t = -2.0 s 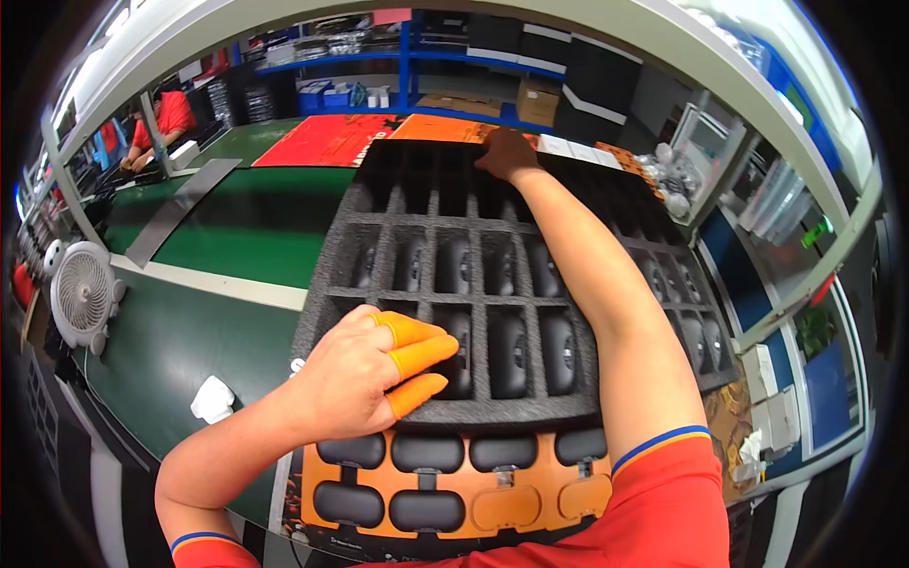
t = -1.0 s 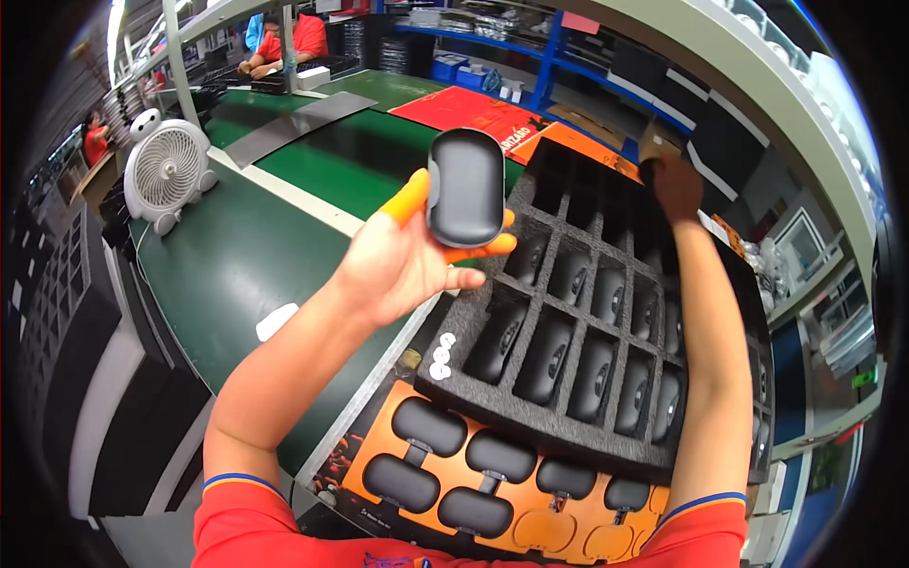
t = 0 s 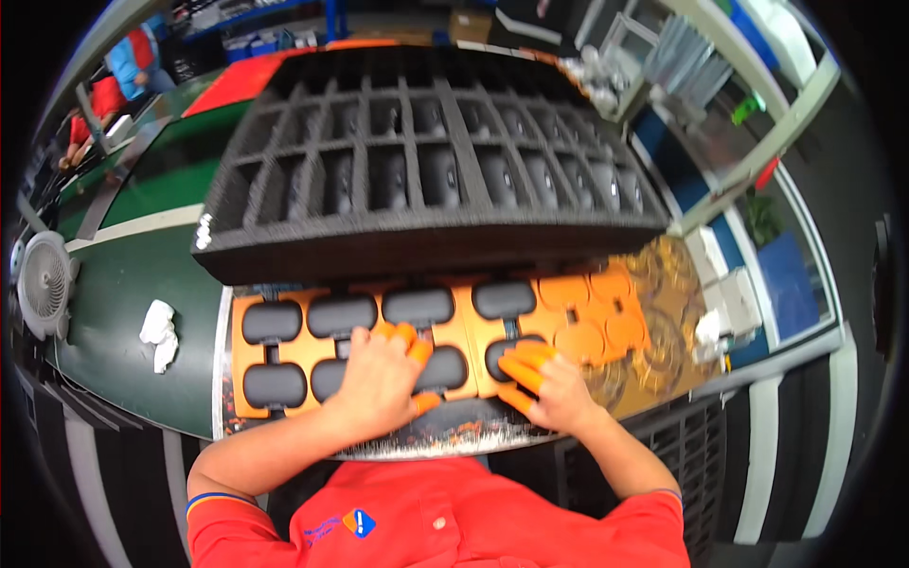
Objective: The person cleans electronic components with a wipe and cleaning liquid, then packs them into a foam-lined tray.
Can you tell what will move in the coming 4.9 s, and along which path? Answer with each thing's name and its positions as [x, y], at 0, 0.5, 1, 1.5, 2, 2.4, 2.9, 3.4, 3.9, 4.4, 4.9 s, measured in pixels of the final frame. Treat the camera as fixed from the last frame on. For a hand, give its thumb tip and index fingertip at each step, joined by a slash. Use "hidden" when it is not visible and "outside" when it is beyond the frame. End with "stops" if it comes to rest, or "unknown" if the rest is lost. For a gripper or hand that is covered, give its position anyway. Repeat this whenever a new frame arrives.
black earbud charging case: hidden hidden hidden [335, 20] [210, 153] [391, 324] [547, 320] [567, 283] [564, 286] stops
black earbud charging case: hidden hidden hidden hidden hidden hidden [648, 257] [605, 281] stops
left hand: [431, 399]/[422, 351] [365, 334]/[362, 271] [303, 294]/[306, 260] [257, 78]/[264, 75] [158, 120]/[243, 108] [363, 357]/[423, 316] [524, 345]/[559, 294] [552, 305]/[568, 273] [565, 337]/[572, 288] [423, 107]/[424, 86] [333, 19]/[364, 36]
right hand: [509, 390]/[509, 365] [425, 63]/[432, 50] [414, 54]/[433, 50] [343, 13]/[338, 3] [414, 57]/[427, 40] [407, 52]/[423, 43] [651, 290]/[700, 239] [601, 293]/[613, 285] [614, 248]/[604, 213] [455, 53]/[459, 50] [369, 26]/[353, 12]

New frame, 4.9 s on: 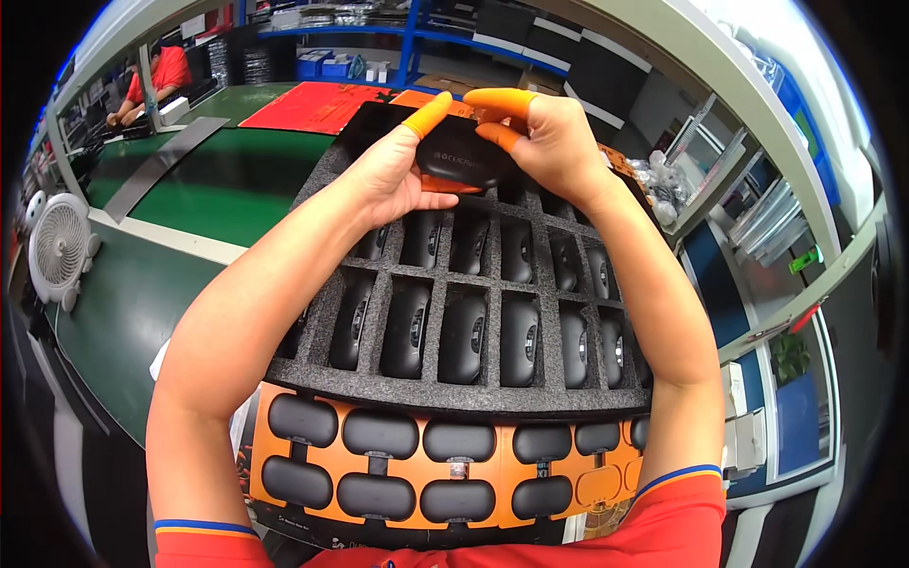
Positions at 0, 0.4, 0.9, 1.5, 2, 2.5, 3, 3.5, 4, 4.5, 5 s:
black earbud charging case: [462, 152] [347, 78] [561, 481] [598, 483] stops
black earbud charging case: hidden hidden [698, 455] [649, 479] [642, 477] stops
stack of black foam trays: [511, 263] [511, 263] [511, 263] [511, 263] [511, 263] [511, 263] [494, 233] [493, 225] stops
left hand: [443, 100]/[469, 127] [310, 50]/[356, 58] [537, 507]/[584, 451] [588, 500]/[612, 461] [586, 501]/[611, 469] [250, 387]/[239, 346] [222, 296]/[253, 276] [220, 416]/[249, 384] [219, 369]/[233, 339] [274, 282]/[271, 258] [280, 292]/[274, 273]
right hand: [483, 123]/[469, 99] [435, 177]/[438, 150] [688, 443]/[699, 389] [637, 471]/[653, 444] [640, 454]/[658, 430] [637, 417]/[654, 401] [687, 357]/[692, 345] [676, 404]/[687, 385] [553, 443]/[592, 406] [669, 439]/[705, 434] [681, 369]/[710, 340]

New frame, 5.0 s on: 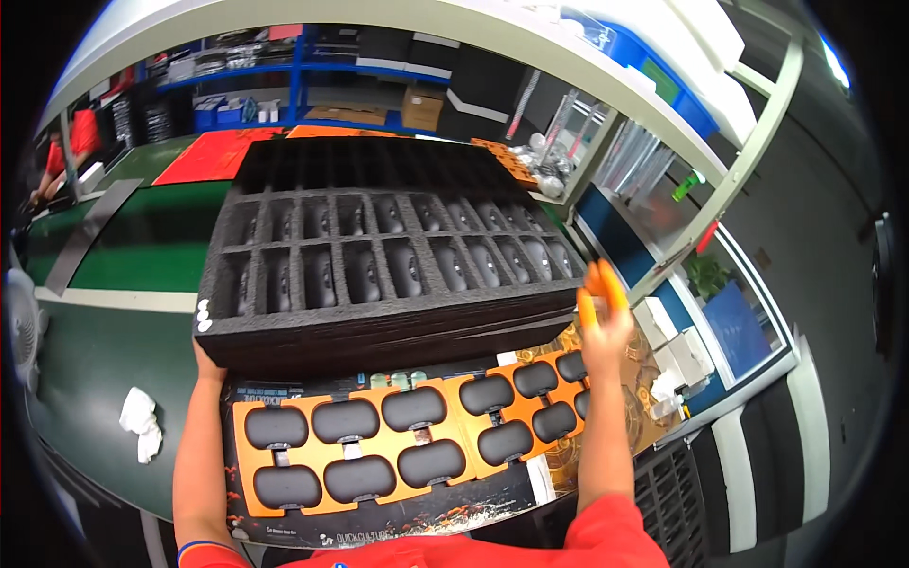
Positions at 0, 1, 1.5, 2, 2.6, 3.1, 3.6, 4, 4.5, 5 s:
orange six-slot holder tray: [352, 450] [352, 450] [352, 450] [352, 450] [352, 450] [352, 450] [352, 450] [352, 450] [358, 448] [305, 440]
orange six-slot holder tray: [545, 400] [545, 400] [545, 400] [545, 400] [545, 400] [545, 400] [545, 400] [545, 400] [564, 396] [518, 409]
metal tweezers: hidden [581, 173] [358, 368] [323, 435] [334, 416] [410, 453] [478, 420] [468, 417] [505, 413] [542, 409]
left hand: [222, 330]/[212, 315] [237, 320]/[232, 300] [240, 322]/[236, 308] [268, 417]/[256, 387] [273, 421]/[258, 384] [339, 440]/[346, 421] [392, 453]/[394, 408] [397, 478]/[407, 413] [432, 491]/[436, 437] [437, 423]/[442, 386]
right hand: [581, 296]/[600, 267] [590, 154]/[574, 154] [350, 358]/[347, 343] [305, 446]/[295, 430] [313, 447]/[304, 439] [377, 436]/[367, 430] [442, 421]/[437, 411] [443, 429]/[440, 421] [623, 370]/[617, 363] [494, 399]/[493, 384]

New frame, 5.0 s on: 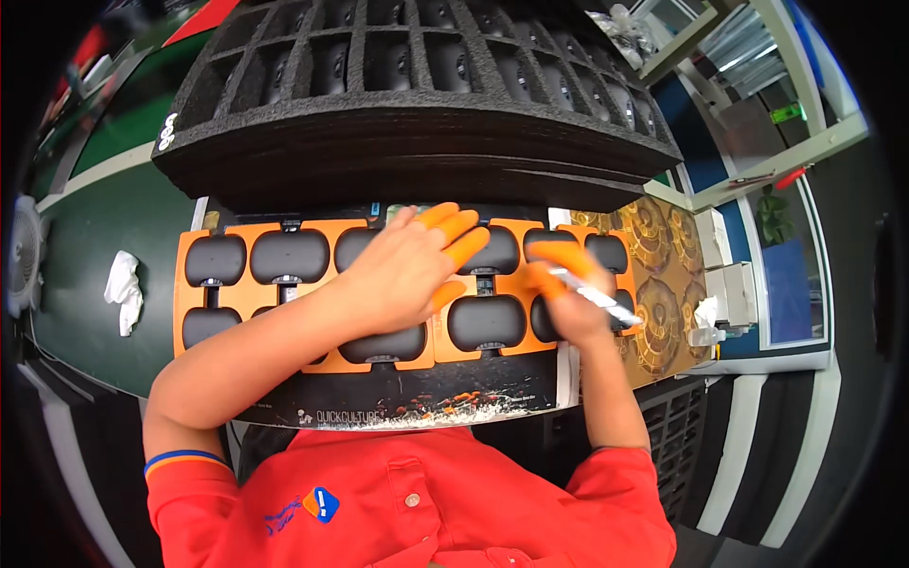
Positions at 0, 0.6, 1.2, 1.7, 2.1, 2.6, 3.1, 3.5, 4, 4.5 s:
metal tweezers: [589, 294] [527, 291] [597, 294] [587, 297] [654, 288] [670, 286] [641, 353] [639, 364] [616, 346] [534, 377]
left hand: [458, 282]/[473, 235] [457, 281]/[479, 247] [518, 282]/[535, 256] [520, 278]/[542, 252] [568, 281]/[590, 257] [582, 277]/[600, 258] [595, 324]/[599, 306] [580, 317]/[595, 294] [553, 310]/[563, 288] [502, 313]/[516, 286]
right hand: [534, 265]/[537, 246] [496, 282]/[494, 270] [563, 279]/[564, 271] [559, 284]/[561, 275] [620, 280]/[625, 270] [630, 290]/[634, 280] [610, 343]/[617, 332] [597, 346]/[606, 336] [561, 363]/[565, 354] [495, 356]/[502, 345]

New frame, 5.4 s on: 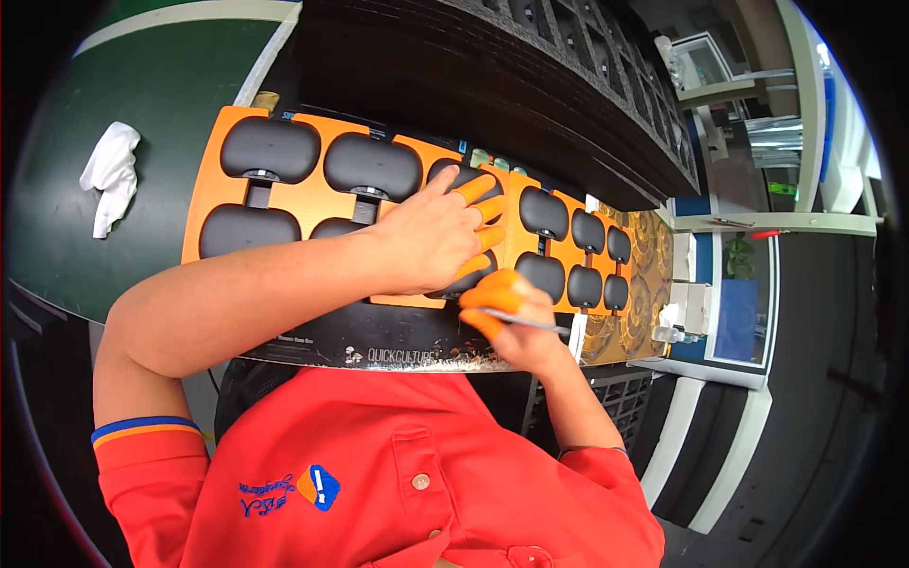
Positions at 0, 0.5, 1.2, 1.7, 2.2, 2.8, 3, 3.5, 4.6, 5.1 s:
metal tweezers: [520, 321] [428, 325] [385, 305] [308, 285] [451, 282] [423, 308] [471, 267] [647, 178] hidden hidden
small clear squeeze bottle: [666, 334] [666, 334] hidden hidden hidden hidden hidden hidden [671, 340] [684, 304]
left hand: [466, 257]/[471, 237] [387, 247]/[401, 214] [307, 160]/[315, 141] [292, 163]/[296, 157] [278, 121]/[281, 92] [242, 276]/[253, 240] [240, 280]/[249, 255] [213, 22]/[223, 0] [200, 58]/[208, 42] [189, 56]/[195, 45]
right hand: [470, 308]/[476, 295] [380, 297]/[381, 284] [326, 294]/[322, 279] [276, 276]/[267, 263] [378, 280]/[390, 262] [386, 298]/[389, 284] [414, 291]/[415, 278] [580, 159]/[575, 153] [648, 333]/[663, 353] [661, 318]/[656, 306]

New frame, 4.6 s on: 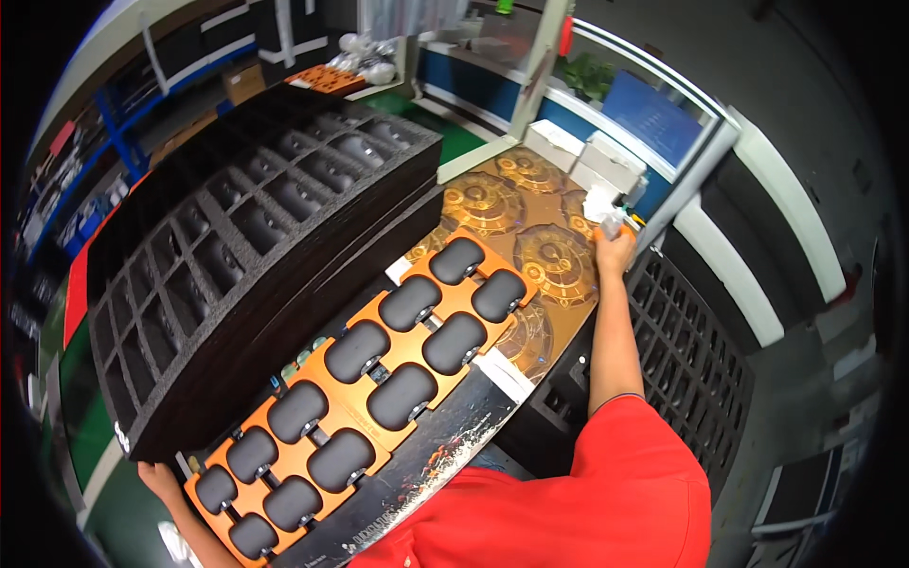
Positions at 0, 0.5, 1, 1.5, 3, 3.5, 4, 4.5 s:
small clear squeeze bottle: [612, 224] [539, 251] [521, 268] [519, 267] [421, 358] [354, 419] [299, 472] [256, 498]
left hand: [154, 450]/[148, 437] [149, 453]/[145, 444] [147, 454]/[141, 442] [149, 454]/[141, 441] [145, 430]/[132, 421] [144, 426]/[139, 416] [150, 414]/[144, 403] unknown
right hand: [602, 232]/[634, 225] [562, 247]/[552, 238] [517, 259]/[518, 255] [517, 255]/[512, 254] [407, 364]/[413, 338] [340, 438]/[342, 401] [293, 497]/[285, 454] [259, 521]/[241, 481]

